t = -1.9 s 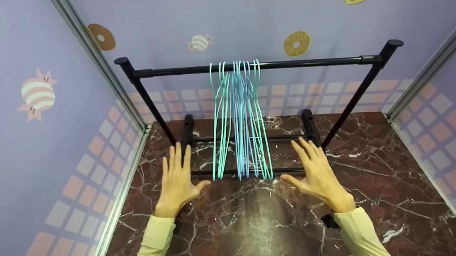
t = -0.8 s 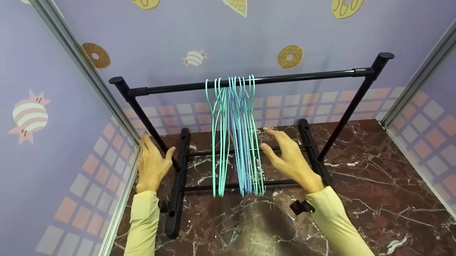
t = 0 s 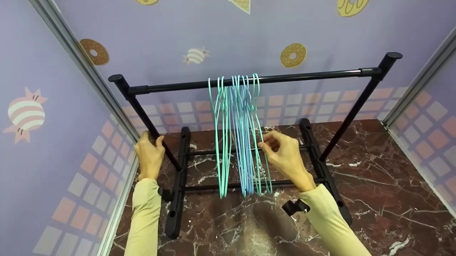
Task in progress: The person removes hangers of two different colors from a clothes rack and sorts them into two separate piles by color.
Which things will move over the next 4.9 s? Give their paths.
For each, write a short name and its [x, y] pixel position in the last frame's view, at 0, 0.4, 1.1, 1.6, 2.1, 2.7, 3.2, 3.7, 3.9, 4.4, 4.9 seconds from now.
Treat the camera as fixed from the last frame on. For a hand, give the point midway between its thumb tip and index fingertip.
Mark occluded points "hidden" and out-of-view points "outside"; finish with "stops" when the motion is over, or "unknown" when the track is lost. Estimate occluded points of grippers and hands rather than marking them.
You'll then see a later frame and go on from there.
mint green wire hanger: [260, 139] [267, 137] [285, 151] [296, 175] [288, 195] [273, 217] [267, 230] [268, 237] stops
right hand: [258, 140] [267, 138] [295, 164] [315, 182] [317, 190] [301, 206] [293, 216] [292, 222] [291, 224] [292, 224] [292, 205]

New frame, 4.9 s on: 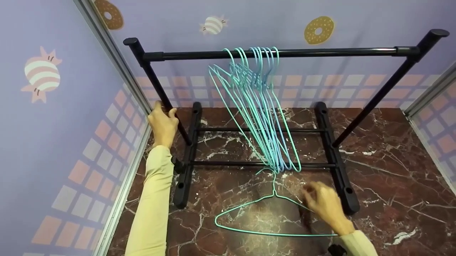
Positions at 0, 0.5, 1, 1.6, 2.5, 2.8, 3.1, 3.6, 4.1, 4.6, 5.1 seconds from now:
mint green wire hanger: [279, 115] [279, 115] [279, 115] [278, 115] [281, 113] [285, 112] [294, 126] [306, 144] [300, 158] [295, 176] [289, 189]
right hand: [301, 187] [308, 146] [295, 119] [279, 110] [285, 111] [296, 116] [309, 131] [323, 150] [322, 162] [319, 173] [314, 185]

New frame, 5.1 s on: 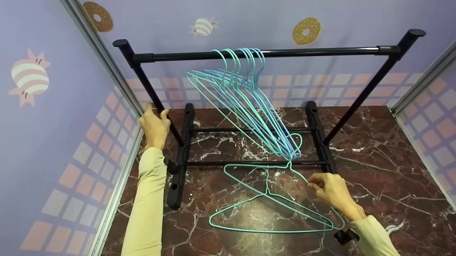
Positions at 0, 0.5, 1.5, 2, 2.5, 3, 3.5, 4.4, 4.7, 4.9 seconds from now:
mint green wire hanger: [281, 186] [276, 199] [270, 210] [269, 211] [270, 213] stops
right hand: [305, 181] [298, 192] [290, 198] [288, 199] [289, 201] [288, 202] [293, 182] [299, 142] [292, 130] [288, 127]

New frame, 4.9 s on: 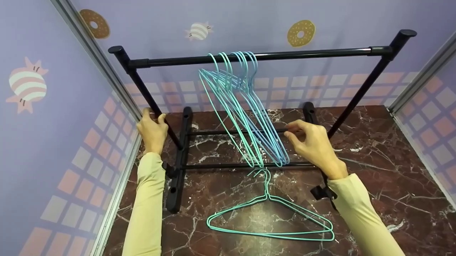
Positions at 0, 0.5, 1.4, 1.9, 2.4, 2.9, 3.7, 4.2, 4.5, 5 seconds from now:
light blue wire hanger: [258, 116] [258, 116] [263, 116] [269, 107] [284, 119] [302, 139] [312, 153] [329, 156] [339, 156] [350, 156]
right hand: [284, 128] [275, 123] [271, 122] [283, 123] [302, 141] [319, 159] [338, 174] [352, 179] [360, 181] [369, 184]

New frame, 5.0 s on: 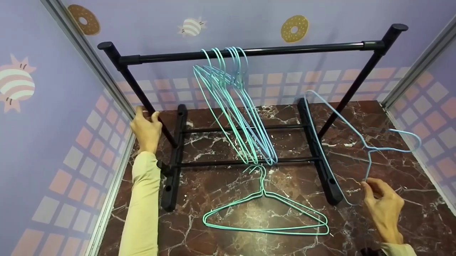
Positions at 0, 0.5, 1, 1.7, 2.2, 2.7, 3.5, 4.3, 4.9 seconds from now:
light blue wire hanger: [344, 151] [361, 152] [376, 156] [361, 158] [355, 161] [351, 164] [351, 169] stops
right hand: [362, 178] [369, 181] [376, 187] [368, 186] [366, 186] [365, 188] [366, 193] [346, 163] [322, 146]

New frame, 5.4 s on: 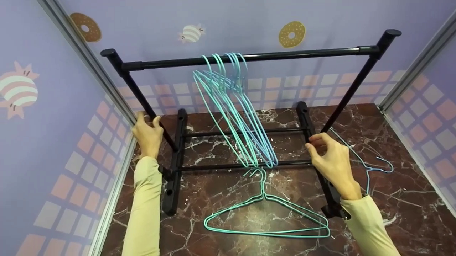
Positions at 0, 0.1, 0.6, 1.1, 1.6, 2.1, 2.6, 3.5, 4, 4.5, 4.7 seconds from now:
light blue wire hanger: [249, 118] [249, 118] [249, 118] [249, 118] [249, 118] [251, 117] [254, 105] [276, 112] [287, 119] [296, 126] [302, 130]
right hand: [305, 139] [302, 139] [286, 133] [273, 130] [264, 130] [263, 134] [271, 135] [295, 143] [307, 150] [316, 157] [322, 160]

